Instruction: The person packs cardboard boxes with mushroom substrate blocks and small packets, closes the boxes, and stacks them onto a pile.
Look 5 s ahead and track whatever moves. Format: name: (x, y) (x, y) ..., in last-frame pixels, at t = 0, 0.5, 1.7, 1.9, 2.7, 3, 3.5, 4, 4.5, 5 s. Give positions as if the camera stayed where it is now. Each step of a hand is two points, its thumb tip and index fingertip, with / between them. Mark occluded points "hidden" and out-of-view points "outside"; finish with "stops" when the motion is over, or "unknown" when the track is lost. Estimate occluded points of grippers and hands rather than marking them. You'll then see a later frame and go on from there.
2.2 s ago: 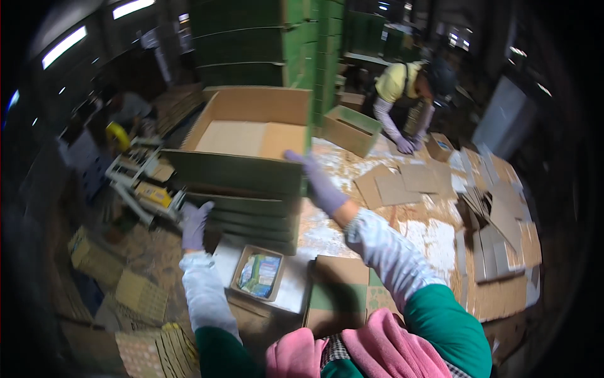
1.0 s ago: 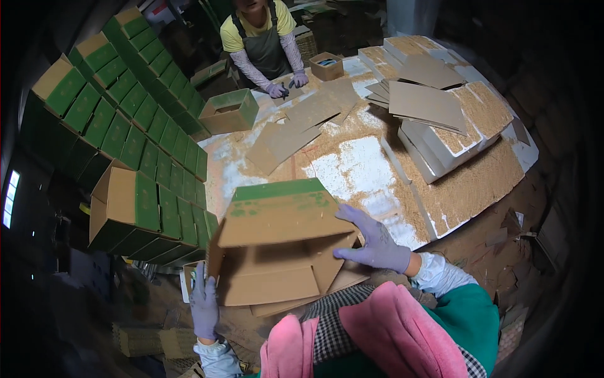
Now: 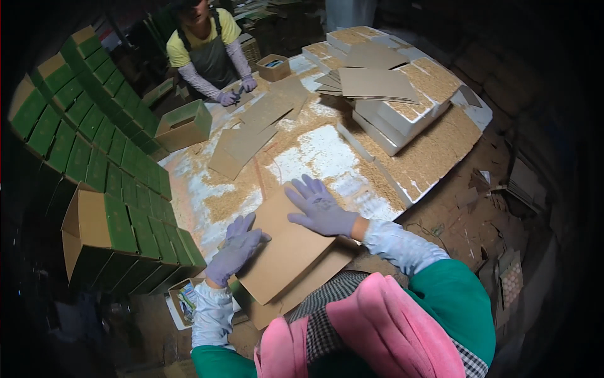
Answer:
green and brown cardboard box: (281, 244) (270, 230) (277, 235) (277, 225) (278, 226) (278, 229) (277, 219) (284, 223) (283, 217) (279, 224)
white foam tray of substrate: hidden (402, 106) (394, 100) (399, 110) (276, 224) (280, 230) (280, 230) hidden hidden hidden
brown cardboard sheet: (377, 83) (377, 83) (377, 83) (377, 83) (377, 83) (377, 83) (422, 84) (281, 224) (278, 232) (278, 232)
small colorful packet: hidden hidden hidden hidden hidden hidden hidden hidden (187, 300) (268, 233)
left hand: (271, 247)/(266, 234) (219, 284)/(208, 273) (225, 267)/(203, 256) (227, 249)/(206, 237) (222, 232)/(213, 222) (220, 244)/(206, 233) (226, 234)/(212, 226) (193, 292)/(188, 289) (194, 299)/(192, 301) (241, 255)/(230, 241)
right hand: (298, 221)/(297, 195) (244, 289)/(232, 261) (416, 113)/(415, 122) (419, 125)/(414, 125) (300, 210)/(298, 188) (344, 145)/(334, 124) (418, 95)/(416, 86) (291, 264)/(264, 247) (305, 184)/(298, 160) (324, 178)/(318, 177)

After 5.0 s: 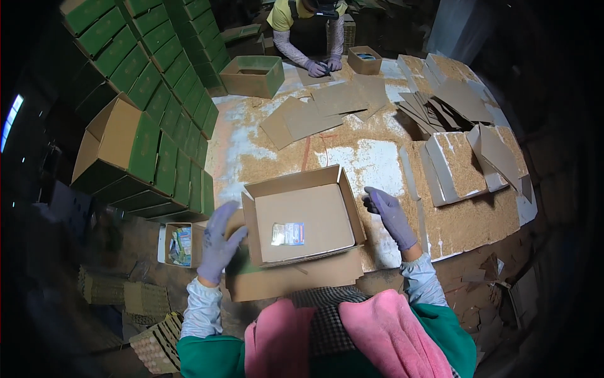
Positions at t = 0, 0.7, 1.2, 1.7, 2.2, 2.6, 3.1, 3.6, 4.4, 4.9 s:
green and brown cardboard box: (302, 217) (305, 218) (299, 225) (297, 227) (165, 87) (95, 128) (100, 125) stops
green and brown cardboard box: (288, 274) (288, 274) (288, 274) (288, 274) (288, 274) (288, 274) (272, 243) (294, 235) (295, 239) (273, 238)
left hand: (250, 230)/(246, 211) (286, 226)/(267, 215) (271, 236)/(267, 218) (272, 238)/(266, 221) (88, 183)/(73, 188) (97, 186)/(90, 181) (214, 270)/(198, 239) (220, 280)/(211, 262) (280, 242)/(278, 214) (241, 246)/(236, 215)
right hand: (367, 195)/(361, 190) (342, 203)/(354, 193) (333, 223)/(338, 199) (331, 229)/(336, 208) (244, 92)/(240, 81) (105, 112)/(144, 99) (297, 244)/(311, 206) (339, 273)/(354, 233) (349, 200)/(363, 175) (323, 236)/(326, 219)

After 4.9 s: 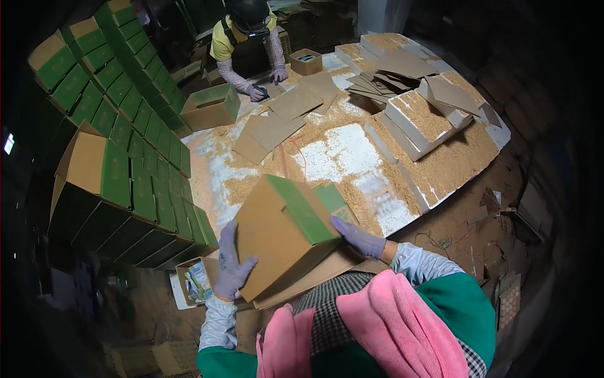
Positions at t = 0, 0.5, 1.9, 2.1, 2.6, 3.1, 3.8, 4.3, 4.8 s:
green and brown cardboard box: (283, 234) (286, 242) (306, 236) (300, 223) (302, 222) (304, 222) (304, 222) (301, 223) (299, 229)
white foam tray of substrate: (420, 118) (420, 118) (299, 221) (301, 226) (305, 226) (305, 226) hidden hidden hidden
brown cardboard sheet: (454, 95) (454, 95) (454, 95) (454, 95) (455, 100) (350, 113) (303, 229) stops
small colorful packet: hidden hidden hidden hidden hidden hidden (191, 273) (283, 248) (301, 243)
left hand: (257, 255)/(242, 230) (231, 262)/(209, 247) (246, 228)/(236, 216) (249, 236)/(229, 219) (250, 235)/(229, 217) (211, 264)/(209, 261) (187, 282)/(183, 279) (279, 261)/(274, 250) (289, 244)/(277, 237)
right hand: (326, 216)/(322, 204) (281, 253)/(272, 234) (323, 196)/(327, 175) (324, 208)/(326, 196) (455, 114)/(453, 99) (383, 139)/(356, 122) (316, 266)/(288, 255) (337, 197)/(332, 186) (329, 212)/(333, 178)

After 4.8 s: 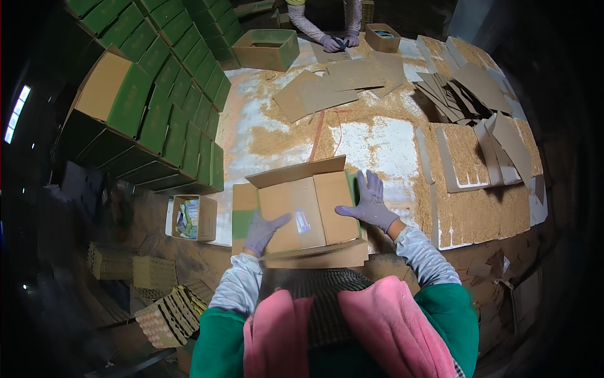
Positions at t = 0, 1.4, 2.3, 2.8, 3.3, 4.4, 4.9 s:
green and brown cardboard box: (304, 208) (90, 82) stops
green and brown cardboard box: (293, 250) (293, 250) (308, 193) (302, 215) (283, 187) (296, 202) (315, 211)
white foam tray of substrate: (462, 156) (462, 156) (462, 156) (462, 156) (462, 156) (445, 164) (327, 191)
left hand: (289, 218)/(281, 205) (178, 207)/(160, 184) (306, 221)/(307, 186) (291, 211)/(297, 193) (240, 219)/(240, 201) (244, 198)/(235, 183) (277, 184)/(271, 168)
right hand: (342, 204)/(362, 171) (262, 181)/(284, 158) (313, 173)/(362, 138) (349, 251)/(353, 224) (280, 210)/(286, 190) (457, 190)/(454, 187) (364, 187)/(383, 163)

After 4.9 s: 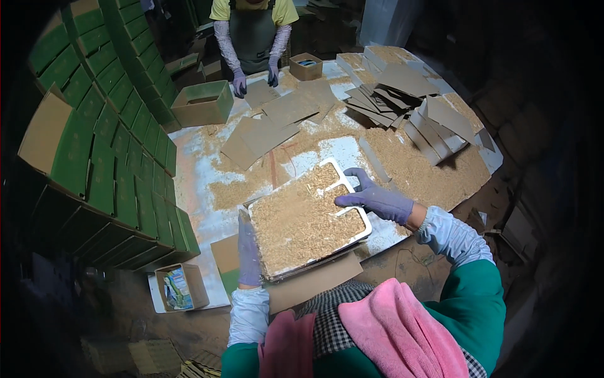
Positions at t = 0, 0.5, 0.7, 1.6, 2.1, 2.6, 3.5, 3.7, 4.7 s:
green and brown cardboard box: (300, 241) (294, 224) (297, 223) (296, 225) (296, 225) (290, 223) (289, 224) (277, 222) (30, 125)
brown cardboard sheet: (451, 119) (451, 119) (452, 122) (299, 220) (293, 223) (289, 226) (289, 226) (289, 226) hidden
small colorful packet: hidden hidden hidden (180, 277) (180, 281) (281, 235) (276, 221) (276, 221) hidden
left hand: (254, 229)/(243, 217) (239, 242)/(231, 225) (246, 242)/(230, 227) (191, 281)/(183, 282) (190, 286)/(180, 284) (274, 250)/(271, 238) (275, 232)/(261, 223) (256, 229)/(243, 214) (71, 247)/(62, 236)
right hand: (339, 202)/(345, 177) (342, 177)/(334, 157) (444, 134)/(450, 117) (312, 255)/(283, 247) (312, 255)/(289, 241) (333, 196)/(329, 176) (320, 212)/(326, 186) (311, 202)/(310, 183) (177, 167)/(183, 135)

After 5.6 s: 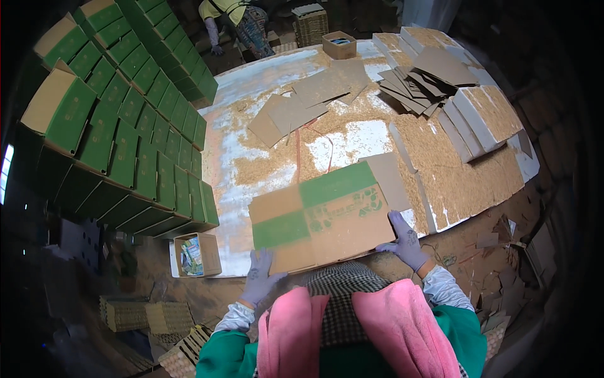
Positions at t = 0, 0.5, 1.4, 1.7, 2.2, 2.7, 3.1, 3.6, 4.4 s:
green and brown cardboard box: (321, 219) (318, 202) (308, 207) (308, 207) (321, 211) (333, 199) (337, 210) (309, 218) (316, 212)
white foam tray of substrate: (448, 200) (448, 200) (448, 200) (448, 200) (430, 197) (435, 168) (345, 198) (318, 213) (318, 213)
left hand: (283, 275)/(267, 249) (310, 214)/(303, 182) (257, 213)/(242, 183) (244, 204)/(239, 191) (271, 201)/(263, 174) (284, 182)/(272, 164) (289, 178)/(283, 165) (255, 208)/(246, 188) (260, 204)/(250, 191)
right hand: (378, 248)/(390, 213) (337, 158)/(370, 132) (349, 212)/(344, 205) (273, 246)/(278, 236) (439, 220)/(439, 219) (466, 197)/(466, 182) (371, 186)/(385, 164) (372, 190)/(377, 181) (400, 186)/(408, 193)

